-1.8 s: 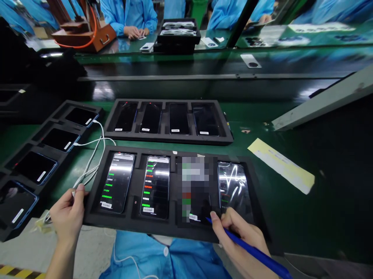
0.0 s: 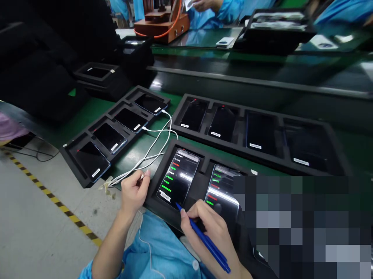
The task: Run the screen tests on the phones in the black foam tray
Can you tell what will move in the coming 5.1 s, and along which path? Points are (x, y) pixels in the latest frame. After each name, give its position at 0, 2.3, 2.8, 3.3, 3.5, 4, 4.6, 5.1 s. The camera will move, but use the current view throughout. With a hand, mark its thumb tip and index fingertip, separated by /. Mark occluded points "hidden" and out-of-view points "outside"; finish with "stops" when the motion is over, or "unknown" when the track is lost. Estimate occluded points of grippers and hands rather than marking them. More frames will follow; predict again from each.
black foam tray of phones: (243, 132) (243, 132) (243, 132) (246, 131) (243, 132) (256, 191) (257, 190) (264, 192)
blue stylus pen: (203, 237) hidden hidden outside (339, 188) outside outside outside
smartphone with wrinkled screen film: (307, 146) (307, 146) (307, 146) (307, 146) (307, 146) (362, 231) (333, 223) (365, 228)
white charging cable: (143, 240) hidden outside (215, 218) (224, 214) (202, 222) (180, 205) (181, 207)

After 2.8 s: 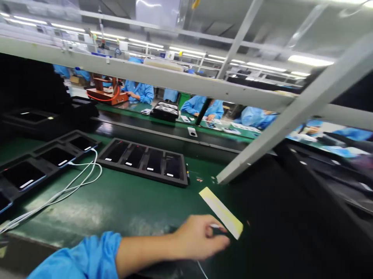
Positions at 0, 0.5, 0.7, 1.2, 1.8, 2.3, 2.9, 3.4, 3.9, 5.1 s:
black foam tray of phones: (146, 161) (144, 160) (143, 161) (144, 196) stops
blue stylus pen: hidden (170, 188) (164, 181) (211, 232) (204, 203) (212, 207) (130, 200) (117, 203) (128, 203) (184, 221)
smartphone with wrinkled screen film: (173, 166) (173, 166) (173, 166) (179, 203) (184, 209) (179, 201) stops
white charging cable: (203, 270) (115, 225) (122, 219) (100, 228) (88, 224) stops
left hand: (195, 189)/(196, 189) (116, 160)/(115, 159) (115, 165)/(113, 159) (102, 198)/(103, 205) (87, 181)/(90, 179) (87, 179)/(92, 178) (83, 181)/(90, 185) (84, 181)/(91, 184) (84, 181)/(91, 185) (83, 179)/(88, 183)

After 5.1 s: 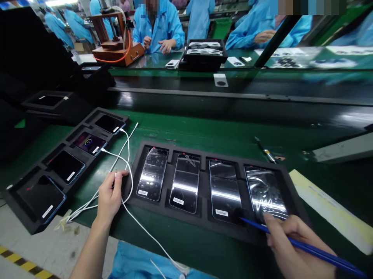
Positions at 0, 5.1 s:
white charging cable: (140, 225) (140, 233)
left hand: (120, 173)/(127, 174) (115, 131)/(121, 128)

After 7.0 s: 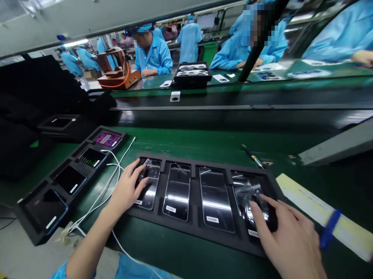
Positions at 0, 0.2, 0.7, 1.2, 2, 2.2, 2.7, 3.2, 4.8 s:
left hand: (143, 177)/(145, 166) (133, 172)/(133, 163) (153, 176)/(156, 161) (173, 178)/(172, 161) (184, 181)/(185, 169) (186, 184)/(185, 170) (167, 171)/(169, 160) (164, 196)/(158, 191) (148, 168)/(148, 161)
right hand: (250, 206)/(257, 199) (249, 206)/(258, 199) (251, 205)/(257, 205) (221, 204)/(225, 196) (210, 208)/(216, 197) (208, 207)/(216, 196) (205, 211)/(209, 191) (233, 214)/(236, 204) unknown

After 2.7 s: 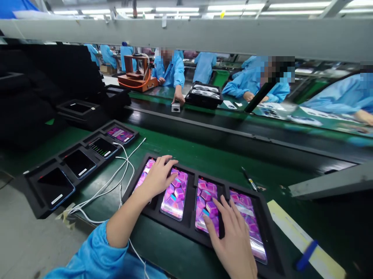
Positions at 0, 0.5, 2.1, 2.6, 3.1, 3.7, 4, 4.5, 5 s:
left hand: (175, 174)/(178, 164) (172, 195)/(165, 190) (159, 167)/(158, 161) (160, 167)/(158, 162) (166, 170)/(166, 169) (181, 217)/(185, 192) (180, 221)/(184, 196) (180, 196)/(181, 181) (158, 170)/(157, 162)
right hand: (206, 217)/(212, 200) (231, 224)/(233, 217) unknown

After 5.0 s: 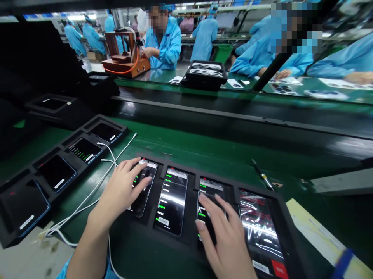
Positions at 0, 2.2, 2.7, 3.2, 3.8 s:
smartphone with wrinkled screen film: (262, 232) (262, 232) (262, 232) (267, 237) (274, 258)
white charging cable: (110, 250) (110, 250) (108, 246) (105, 248) outside
left hand: (148, 176)/(147, 165) (132, 199)/(134, 185) (106, 199)/(107, 200) (101, 198)/(100, 190) outside

